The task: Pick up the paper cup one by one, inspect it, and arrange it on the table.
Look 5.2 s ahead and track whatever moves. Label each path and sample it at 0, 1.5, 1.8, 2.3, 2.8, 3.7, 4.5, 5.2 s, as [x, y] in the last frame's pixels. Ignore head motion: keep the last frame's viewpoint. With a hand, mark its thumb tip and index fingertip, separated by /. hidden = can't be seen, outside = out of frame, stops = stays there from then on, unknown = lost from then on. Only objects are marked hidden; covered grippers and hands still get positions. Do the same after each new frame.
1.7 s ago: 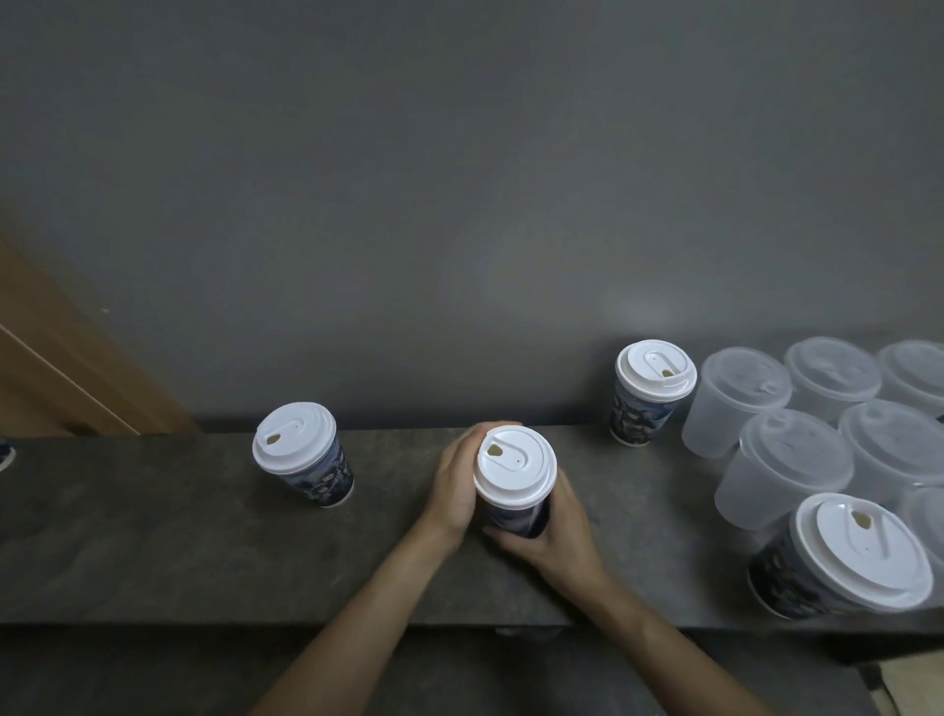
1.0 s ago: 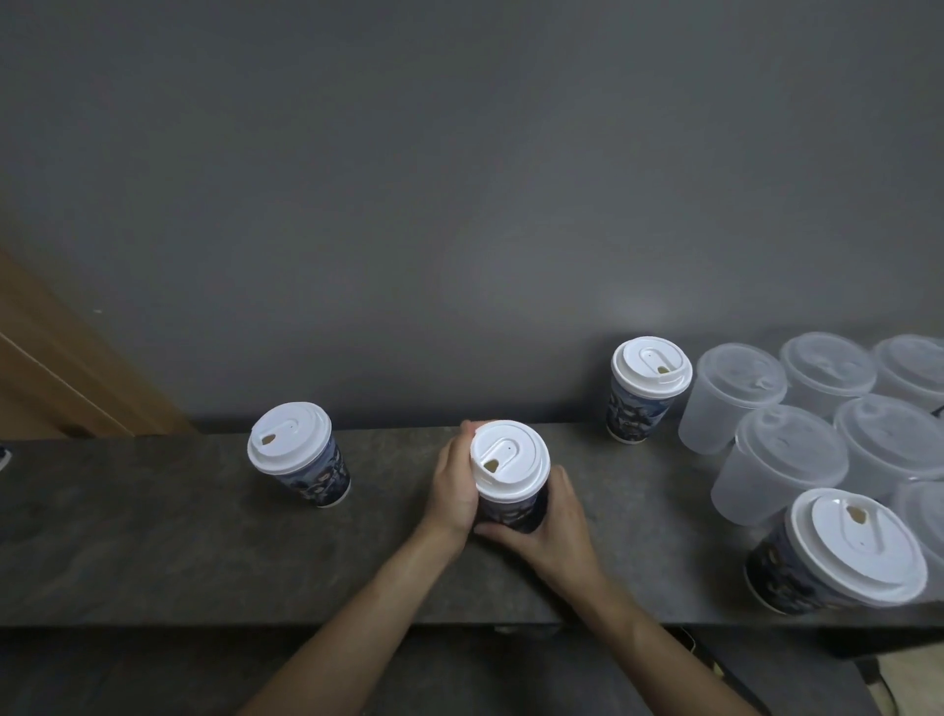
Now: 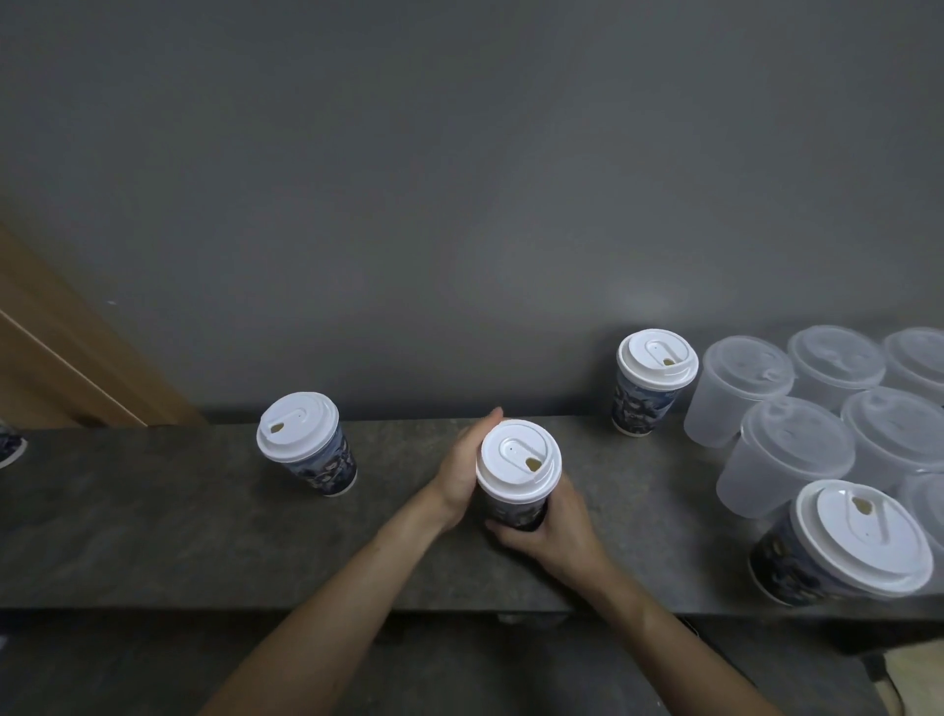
blue illustrated paper cup with white lid: [518, 472] [521, 376] [523, 325] [512, 335] [531, 330] [532, 342] [633, 461] [681, 444]
left hand: [500, 415]/[533, 444] [469, 267]/[549, 314] [511, 230]/[574, 283] [510, 250]/[538, 293] [515, 268]/[532, 280] [504, 288]/[548, 345] [666, 500]/[606, 392] [694, 498]/[639, 391]
right hand: [486, 522]/[512, 452] [521, 438]/[487, 433] [528, 319]/[467, 344] [538, 298]/[470, 367] [584, 331]/[491, 380] [576, 313]/[485, 356] [607, 515]/[651, 468] [634, 532]/[679, 503]

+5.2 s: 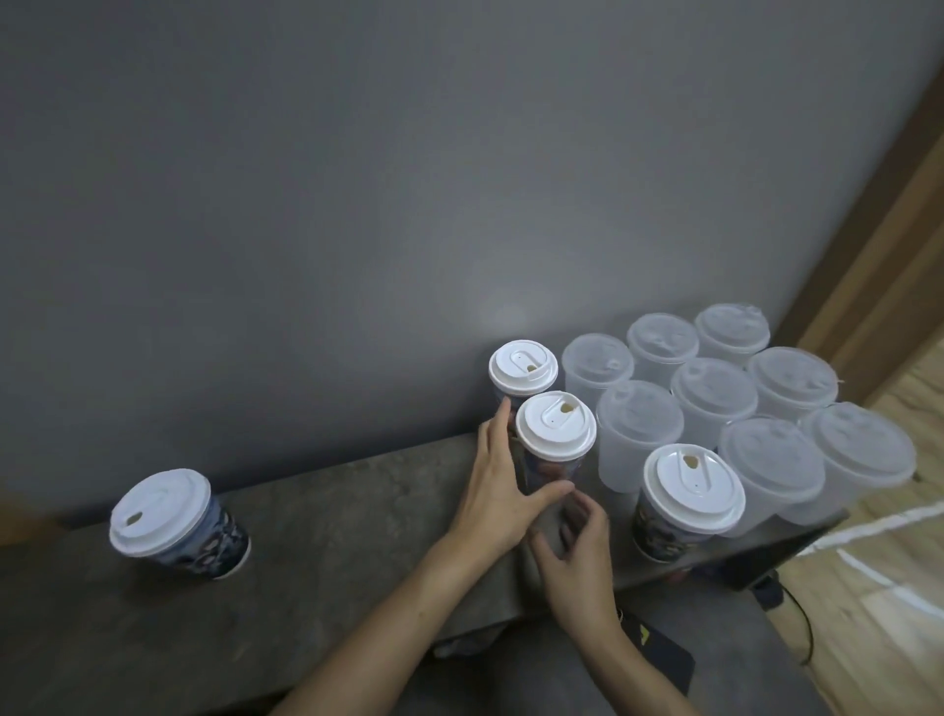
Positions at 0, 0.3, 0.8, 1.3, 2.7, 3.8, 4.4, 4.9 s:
blue illustrated paper cup with white lid: [181, 526] [181, 526] [263, 519] [385, 518] [402, 517] [396, 517] [400, 515] [407, 517]
left hand: [567, 488]/[507, 400] [414, 506]/[412, 505] [286, 501]/[234, 467] [402, 530]/[353, 470] [340, 501]/[373, 479] [343, 486]/[378, 485] [356, 464]/[398, 478] [365, 471]/[392, 488]
right hand: [530, 532]/[563, 494] [483, 550]/[501, 511] [359, 584]/[367, 520] [366, 575]/[381, 506] [361, 587]/[395, 494] [363, 587]/[397, 507] [380, 580]/[396, 507] [370, 588]/[394, 502]

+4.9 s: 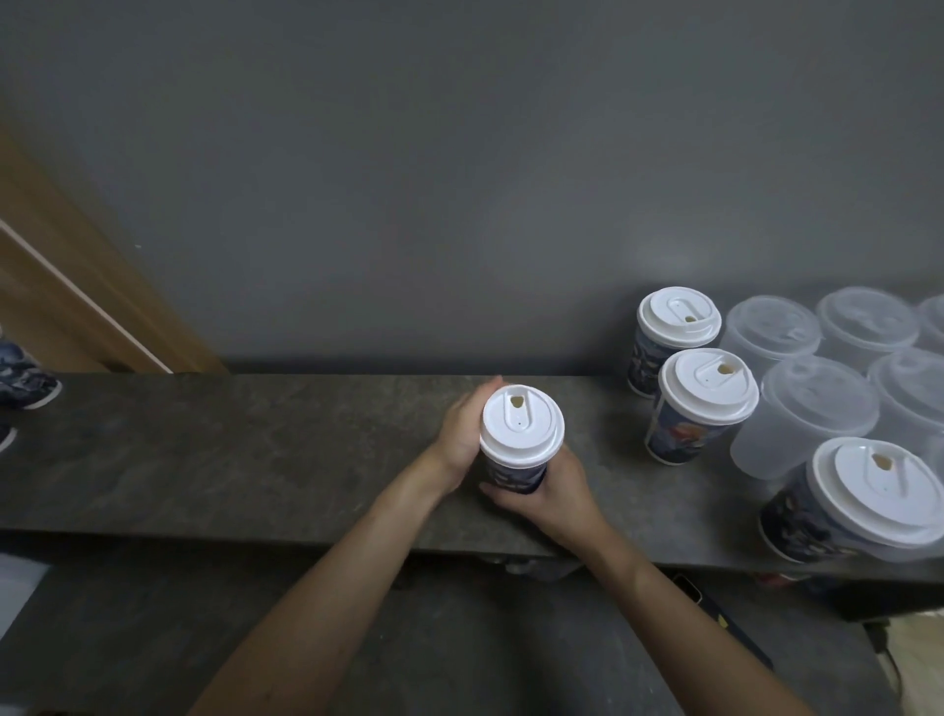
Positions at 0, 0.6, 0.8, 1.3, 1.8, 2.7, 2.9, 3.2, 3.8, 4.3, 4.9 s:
blue illustrated paper cup with white lid: [521, 437] [511, 435] [504, 436] [509, 434] [516, 432] [506, 374] [528, 364] [545, 364] [539, 356] [527, 349] [541, 358]
left hand: [497, 381]/[522, 403] [481, 393]/[518, 397] [481, 380]/[514, 398] [479, 389]/[507, 403] [487, 385]/[521, 397] [489, 274]/[530, 314] [518, 281]/[533, 297] [535, 282]/[545, 295] [516, 286]/[559, 338] [545, 302]/[522, 288] [539, 294]/[547, 325]
right hand: [480, 488]/[512, 420] [475, 486]/[515, 423] [477, 487]/[506, 428] [473, 485]/[515, 422] [481, 482]/[519, 422] [512, 404]/[481, 427] [506, 429]/[543, 413] [520, 428]/[559, 408] [570, 319]/[489, 382] [563, 352]/[512, 407] [583, 346]/[506, 414]

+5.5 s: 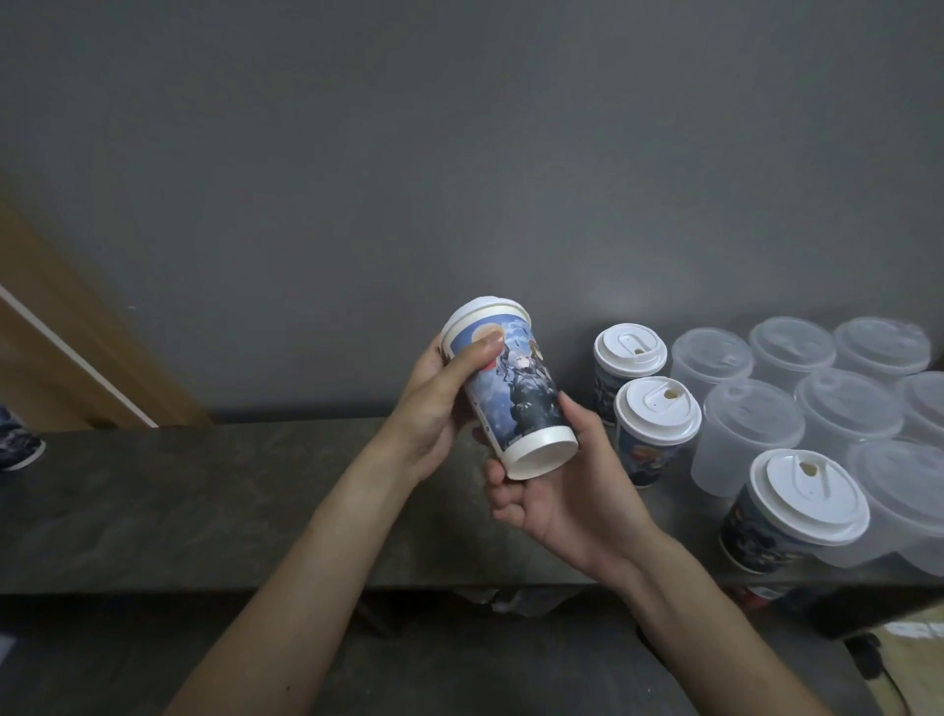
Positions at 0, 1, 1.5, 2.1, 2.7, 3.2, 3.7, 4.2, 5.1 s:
blue illustrated paper cup with white lid: [507, 387] [501, 373] [501, 377] [500, 403] [500, 389] [499, 391] [493, 402] [498, 406] [497, 396]
left hand: [509, 344]/[502, 337] [488, 322]/[498, 329] [490, 323]/[502, 338] [495, 344]/[495, 345] [488, 326]/[497, 340] [488, 344]/[494, 333] [466, 318]/[500, 350] [497, 329]/[505, 343] [462, 348]/[509, 376]
right hand: [544, 392]/[477, 438] [542, 375]/[481, 428] [532, 372]/[477, 422] [516, 390]/[479, 426] [520, 386]/[476, 431] [531, 385]/[463, 440] [504, 403]/[477, 457] [483, 445]/[519, 443] [523, 360]/[456, 414]

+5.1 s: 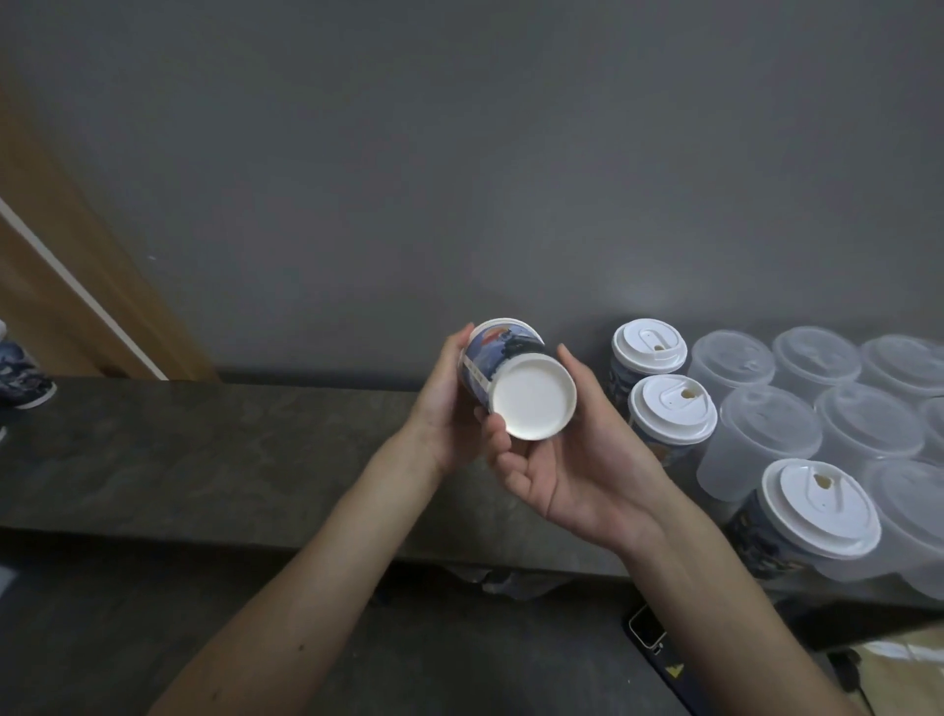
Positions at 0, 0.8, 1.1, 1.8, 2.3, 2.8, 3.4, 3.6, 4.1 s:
blue illustrated paper cup with white lid: [516, 378] [525, 434] [527, 464] [677, 521] [684, 502] stops
blue illustrated paper cup with white lid: outside outside outside outside outside outside outside outside [29, 422]
left hand: [483, 327]/[528, 360] [551, 412]/[528, 360] [552, 462]/[528, 403] [665, 563]/[628, 454] [671, 546]/[653, 482] [595, 538]/[586, 493] [147, 481]/[129, 461] outside outside
right hand: [549, 343]/[476, 391] [486, 497]/[513, 443] [496, 523]/[521, 453] [631, 553]/[677, 503] [650, 554]/[691, 513] [618, 605]/[661, 574] [187, 448]/[211, 408] [15, 432]/[51, 383] outside

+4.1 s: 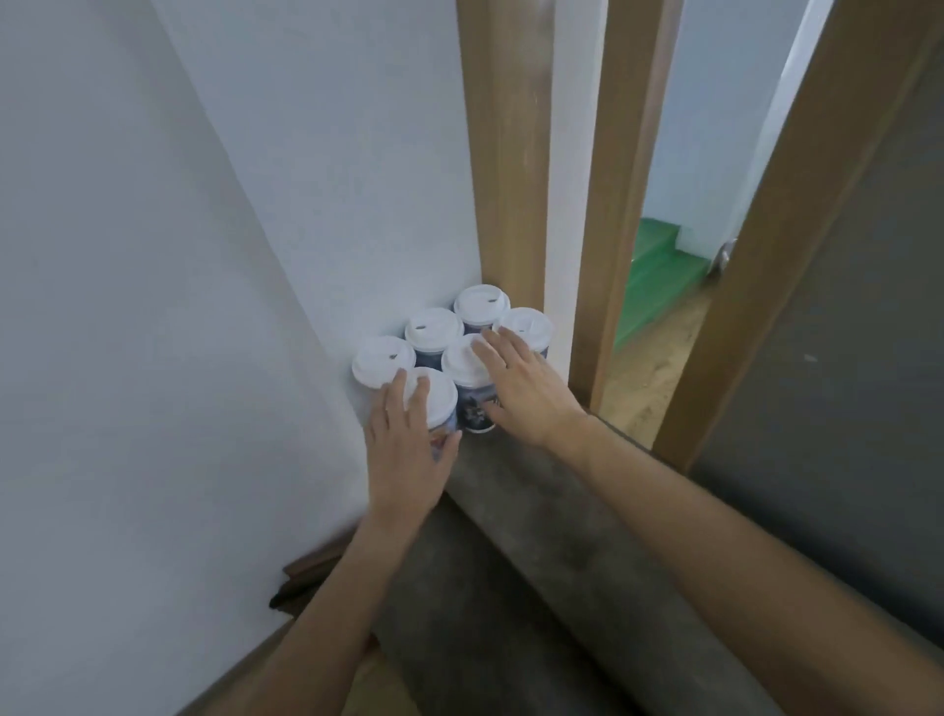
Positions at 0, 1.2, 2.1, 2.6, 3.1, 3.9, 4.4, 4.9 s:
blue illustrated paper cup with white lid: [472, 381] outside outside outside outside outside outside outside
blue illustrated paper cup with white lid: [432, 409] [869, 591] [855, 593] stops
left hand: [458, 439]/[422, 383] outside/[909, 545] outside outside outside outside outside outside
right hand: [486, 395]/[475, 335] outside outside outside outside outside outside outside

